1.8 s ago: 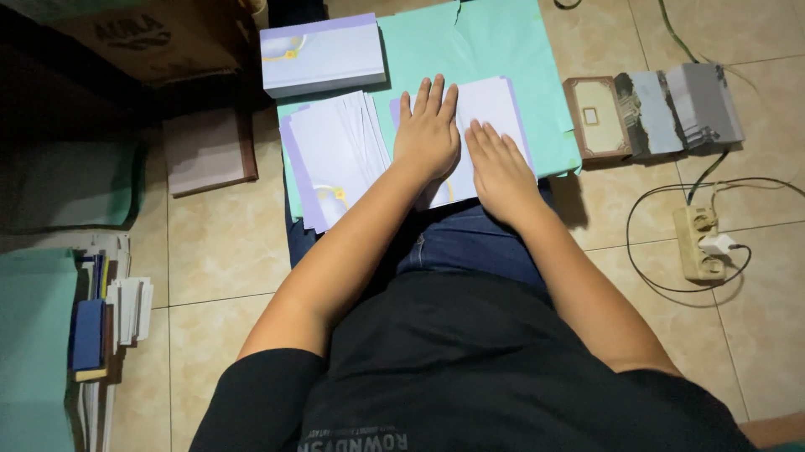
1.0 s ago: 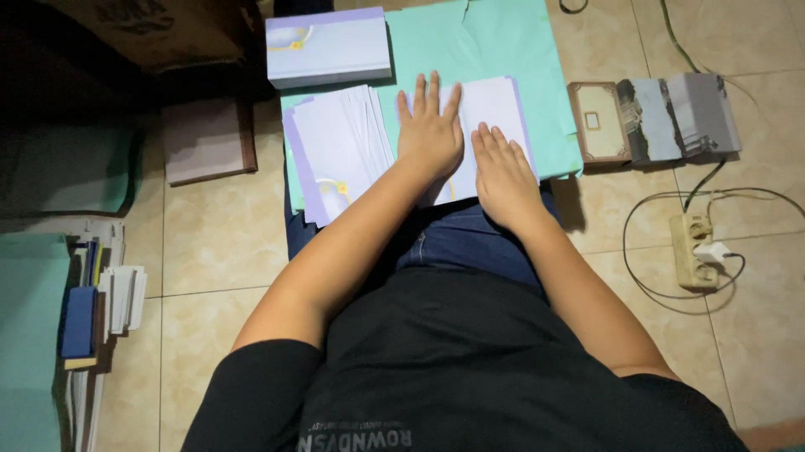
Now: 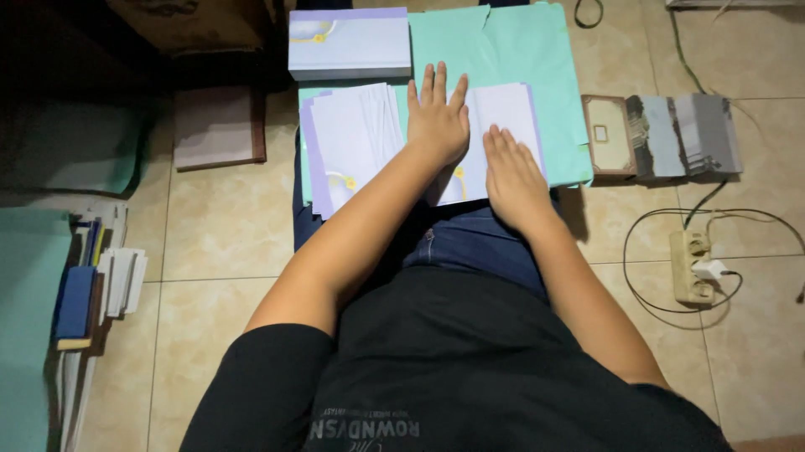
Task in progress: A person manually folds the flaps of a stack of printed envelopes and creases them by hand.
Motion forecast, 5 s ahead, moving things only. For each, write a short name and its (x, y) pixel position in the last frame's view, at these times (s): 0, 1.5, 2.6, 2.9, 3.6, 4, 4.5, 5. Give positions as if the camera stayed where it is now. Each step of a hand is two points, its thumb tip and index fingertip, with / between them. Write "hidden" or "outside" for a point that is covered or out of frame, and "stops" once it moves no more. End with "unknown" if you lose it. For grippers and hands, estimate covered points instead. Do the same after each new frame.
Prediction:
white and purple printed envelope: (444, 147) (353, 143) (351, 150) stops
white and purple printed envelope: hidden (482, 141) (468, 141) (452, 144) stops
left hand: (464, 108)/(464, 80) (395, 215)/(409, 184) (487, 163)/(489, 144) (463, 135)/(452, 80) (473, 126)/(465, 86) (474, 122)/(475, 83) (482, 138)/(486, 106) (479, 142)/(475, 105)
right hand: (494, 166)/(486, 133) (542, 141)/(550, 125) (521, 194)/(482, 141) (479, 175)/(475, 151) (498, 176)/(490, 138) (489, 129)/(486, 94) (496, 141)/(491, 107) (493, 151)/(490, 113)

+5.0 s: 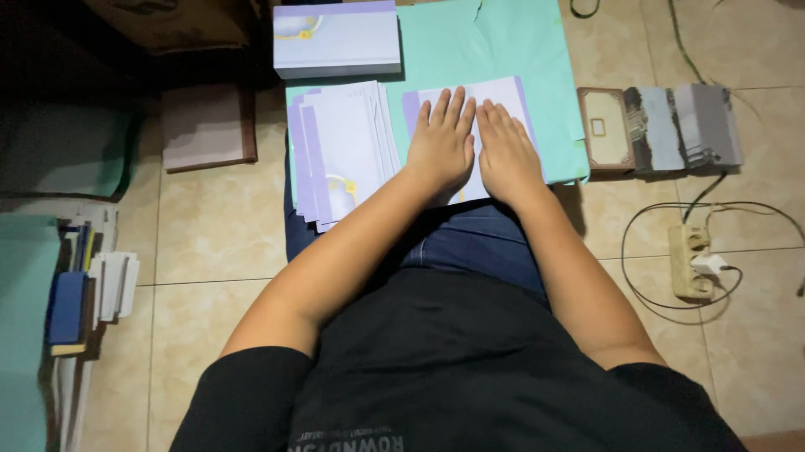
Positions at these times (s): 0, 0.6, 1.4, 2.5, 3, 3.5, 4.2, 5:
white and purple printed envelope: (444, 146) (440, 141) (447, 140) (339, 141) (329, 133) stops
white and purple printed envelope: hidden hidden hidden (474, 133) (474, 133) (471, 136) (442, 144) (445, 134)
left hand: (472, 137)/(467, 98) (469, 136)/(459, 96) (482, 202)/(480, 141) (352, 208)/(367, 175) (454, 203)/(482, 155) (476, 184)/(485, 152) (464, 131)/(464, 94) (470, 115)/(470, 78)
right hand: (486, 146)/(482, 107) (488, 133)/(476, 93) (490, 133)/(483, 99) (499, 158)/(538, 122) (514, 155)/(548, 141) (550, 141)/(528, 133) (488, 170)/(471, 141) (484, 127)/(481, 87)

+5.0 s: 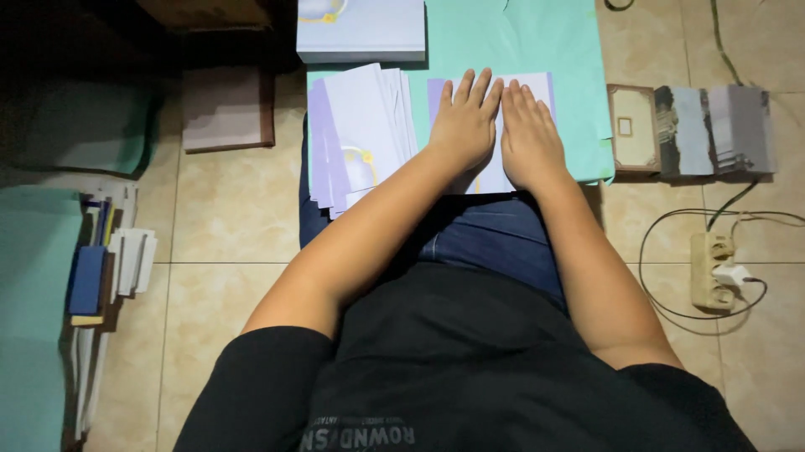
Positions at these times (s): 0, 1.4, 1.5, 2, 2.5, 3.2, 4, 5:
white and purple printed envelope: (467, 134) (463, 126) (465, 127) (467, 130) (384, 125) (357, 120) stops
white and purple printed envelope: hidden hidden hidden hidden (492, 138) (501, 129) (469, 135) (467, 134)
left hand: (494, 116)/(496, 79) (492, 123)/(480, 85) (497, 143)/(488, 102) (497, 194)/(509, 154) (397, 167)/(416, 136) (498, 183)/(513, 149) (489, 132)/(501, 85) (492, 111)/(496, 77)
right hand: (508, 129)/(509, 89) (507, 143)/(495, 111) (509, 124)/(495, 89) (514, 132)/(500, 99) (515, 138)/(511, 110) (563, 165)/(566, 163) (497, 169)/(496, 144) (503, 130)/(502, 95)

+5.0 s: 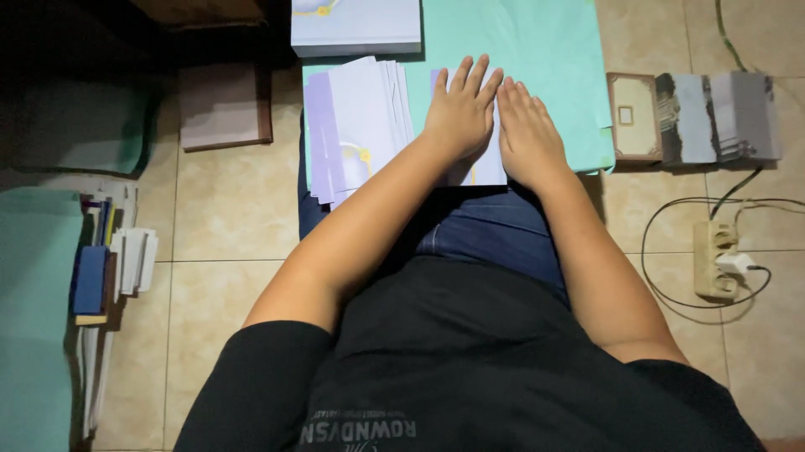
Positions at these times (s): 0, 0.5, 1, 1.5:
white and purple printed envelope: (468, 128) (462, 120) (474, 122) (383, 128)
left hand: (493, 105)/(496, 69) (499, 157)/(486, 107) (483, 177)/(508, 145) (403, 172)/(386, 130)
right hand: (504, 124)/(503, 87) (500, 96)/(501, 58) (554, 146)/(529, 138) (419, 140)/(407, 117)

